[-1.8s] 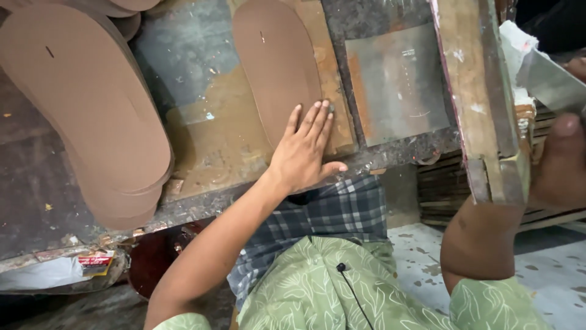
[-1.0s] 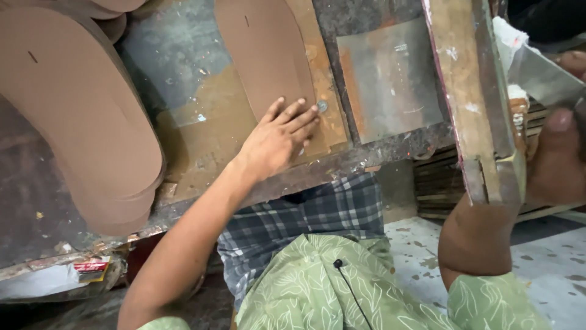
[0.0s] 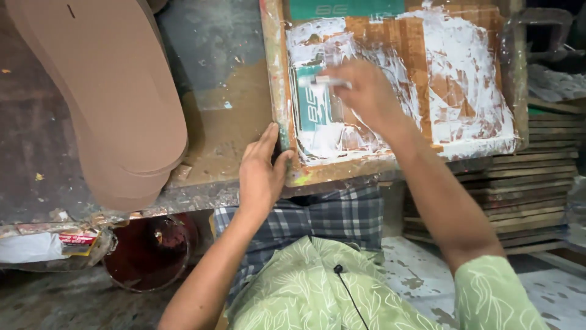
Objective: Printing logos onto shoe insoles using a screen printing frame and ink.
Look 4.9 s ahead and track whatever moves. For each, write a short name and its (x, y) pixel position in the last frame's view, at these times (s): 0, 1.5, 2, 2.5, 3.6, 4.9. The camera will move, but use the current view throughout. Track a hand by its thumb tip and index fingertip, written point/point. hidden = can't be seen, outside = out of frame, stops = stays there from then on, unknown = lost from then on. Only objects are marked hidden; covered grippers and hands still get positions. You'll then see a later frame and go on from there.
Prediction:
wooden screen printing frame: (394, 69) hidden hidden (536, 126) (534, 135) (386, 78)
small ink-covered squeegee: (325, 82) hidden hidden outside outside (313, 139)
brown insole: hidden outside (295, 43) (307, 66) (309, 79) hidden
left hand: (290, 154)/(273, 125) outside (269, 56)/(270, 43) (322, 146)/(344, 122) (323, 165)/(343, 142) (286, 166)/(274, 138)

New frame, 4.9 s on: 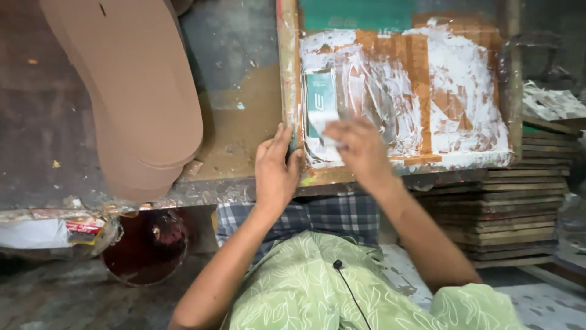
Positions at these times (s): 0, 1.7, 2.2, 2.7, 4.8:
wooden screen printing frame: (401, 73) hidden (566, 138) (422, 84) hidden
small ink-covered squeegee: (328, 130) hidden outside (386, 134) hidden
brown insole: (137, 64) (246, 103) (311, 79) hidden hidden
left hand: (300, 155)/(290, 127) (294, 164)/(288, 131) (354, 184)/(350, 133) (327, 145)/(314, 115) (170, 15)/(145, 3)

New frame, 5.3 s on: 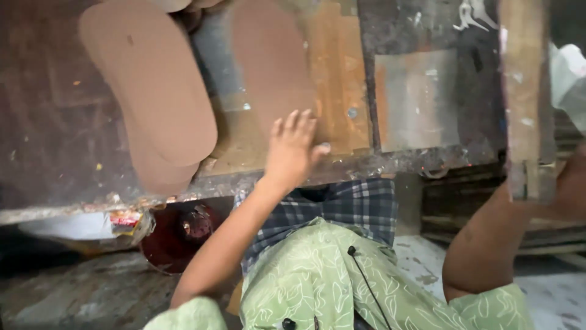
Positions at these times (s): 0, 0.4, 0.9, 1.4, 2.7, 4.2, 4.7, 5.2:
wooden screen printing frame: (527, 87) (517, 90) (489, 98) (526, 125) (407, 70) (582, 71) hidden hidden
small ink-covered squeegee: (571, 87) (565, 95) (547, 115) outside (339, 80) hidden hidden hidden
brown insole: (273, 69) (325, 67) (325, 87) (320, 71) hidden hidden hidden hidden
brown insole: (156, 81) (156, 81) (156, 81) (156, 81) (156, 81) (156, 81) (307, 49) (341, 65)
left hand: (312, 142)/(305, 114) (369, 160)/(357, 112) (332, 155)/(350, 133) (330, 148)/(351, 125) (299, 145)/(288, 119) (263, 100)/(214, 58) (357, 128)/(339, 88) (365, 170)/(362, 132)

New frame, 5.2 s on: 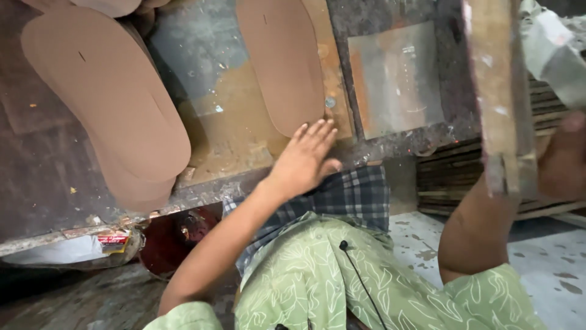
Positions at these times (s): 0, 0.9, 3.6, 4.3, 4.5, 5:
small ink-covered squeegee: hidden (327, 114) hidden (348, 111) (323, 148) (292, 89)
brown insole: (114, 96) (114, 96) (257, 47) (246, 56) stops
left hand: (333, 159)/(325, 122) (281, 130)/(269, 103) (327, 119)/(305, 80) (290, 133)/(277, 99) (272, 133)/(259, 114) (269, 145)/(257, 118)

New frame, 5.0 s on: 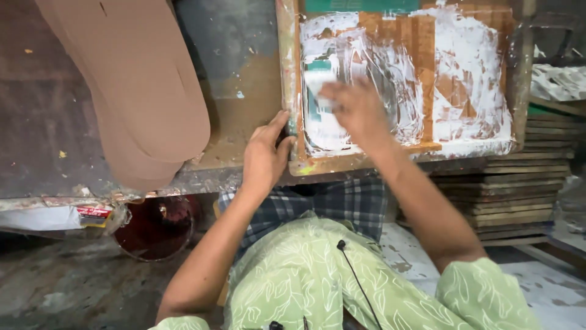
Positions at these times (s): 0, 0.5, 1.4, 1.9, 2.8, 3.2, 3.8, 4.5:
wooden screen printing frame: (405, 64) (420, 66) hidden hidden (509, 113) (514, 121) (444, 80) (402, 72)
small ink-covered squeegee: (322, 92) (394, 115) hidden hidden (574, 120) (581, 126) (429, 126) (352, 152)
brown insole: (136, 62) (136, 62) (136, 62) (233, 88) (322, 84) (320, 50) (320, 51) hidden
left hand: (290, 143)/(284, 114) (314, 123)/(311, 90) unknown
right hand: (330, 110)/(321, 102) (402, 144)/(397, 128) unknown

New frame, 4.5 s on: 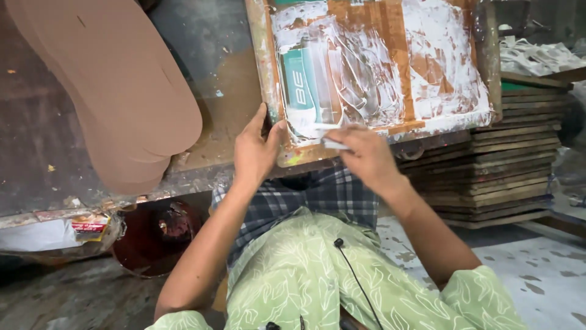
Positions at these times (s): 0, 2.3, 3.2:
wooden screen printing frame: (375, 55) hidden (484, 88)
small ink-covered squeegee: (333, 139) hidden (546, 94)
brown insole: (117, 66) (133, 88) (295, 62)
left hand: (283, 124)/(261, 105) (217, 154)/(181, 117) (343, 178)/(337, 130)

